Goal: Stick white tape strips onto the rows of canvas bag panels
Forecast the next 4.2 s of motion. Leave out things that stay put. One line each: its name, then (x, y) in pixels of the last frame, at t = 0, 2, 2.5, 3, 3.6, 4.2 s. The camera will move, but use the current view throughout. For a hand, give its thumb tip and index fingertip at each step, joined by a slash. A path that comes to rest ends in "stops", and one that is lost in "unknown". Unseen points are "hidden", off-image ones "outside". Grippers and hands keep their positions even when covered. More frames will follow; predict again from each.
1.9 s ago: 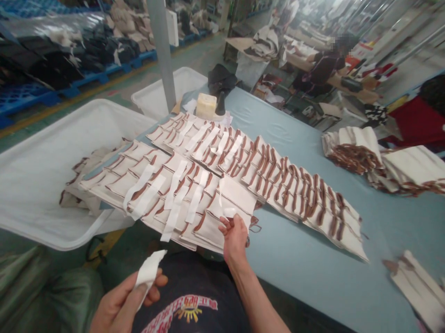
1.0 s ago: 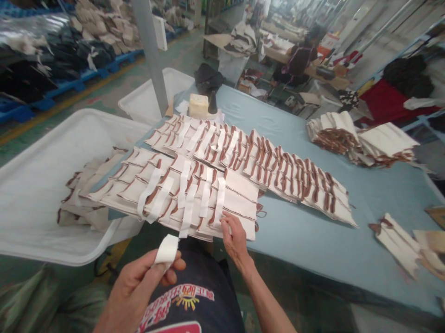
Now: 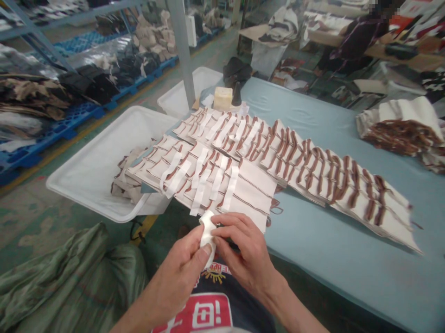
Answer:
bunch of white tape strips: (207, 237) hidden hidden hidden (198, 247) (190, 277)
white tape strip: hidden (284, 145) (252, 178) (245, 191) (244, 195) (244, 195)
right hand: (217, 237)/(209, 238) (295, 135)/(288, 144) (258, 188)/(254, 192) (249, 211)/(242, 207) (255, 210)/(253, 209) (201, 274)/(187, 268)

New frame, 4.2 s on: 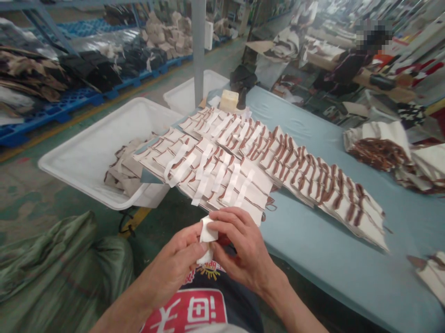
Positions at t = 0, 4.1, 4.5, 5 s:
bunch of white tape strips: (207, 239) hidden (257, 213) (241, 236)
right hand: (216, 238)/(206, 230) (276, 158)/(270, 158) (269, 220)/(266, 211) (244, 242)/(240, 230)

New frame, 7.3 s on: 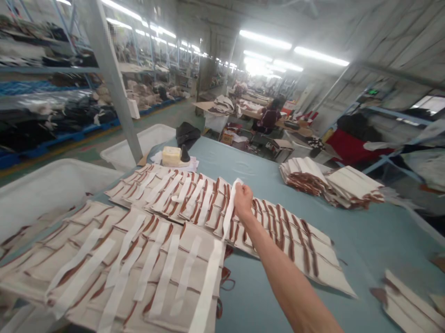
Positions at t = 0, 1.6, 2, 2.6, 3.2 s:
white tape strip: (230, 207) (237, 173) (222, 200) (222, 209) (222, 209)
right hand: (238, 178)/(236, 188) (244, 169)/(242, 173) (226, 210)/(223, 211) (234, 260)/(230, 256) outside

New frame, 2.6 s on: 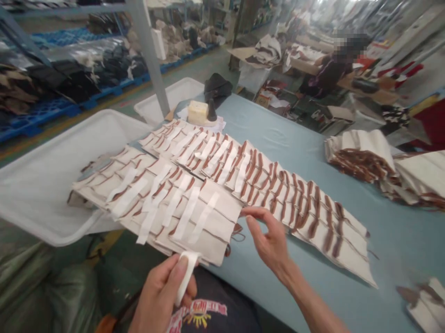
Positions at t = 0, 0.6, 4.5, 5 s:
bunch of white tape strips: (186, 273) (85, 325) hidden hidden
left hand: (183, 258)/(187, 287) (80, 311)/(106, 302) unknown
right hand: (247, 218)/(243, 213) (98, 331)/(89, 327) (278, 154)/(272, 158) (281, 166)/(265, 176)

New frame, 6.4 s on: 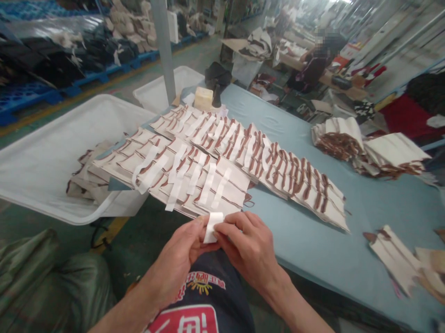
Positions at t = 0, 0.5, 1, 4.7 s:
bunch of white tape strips: (213, 228) (216, 233) (215, 248) (280, 215)
white tape strip: hidden hidden (232, 224) (273, 156)
left hand: (209, 219)/(224, 218) (220, 239)/(219, 218) (216, 250)/(222, 240) (283, 203)/(277, 218)
right hand: (217, 230)/(216, 235) (223, 233)/(220, 241) (249, 216)/(244, 227) (296, 177)/(292, 176)

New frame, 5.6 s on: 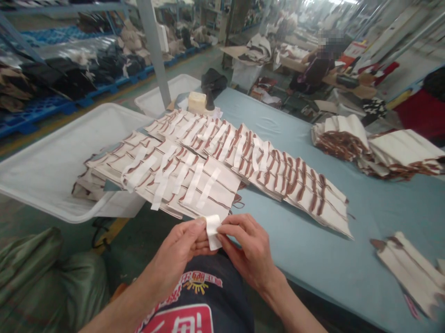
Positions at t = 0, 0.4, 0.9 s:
bunch of white tape strips: (213, 232) (203, 238) (202, 241)
left hand: (208, 220)/(219, 226) (205, 250)/(219, 233) (207, 252)/(208, 262)

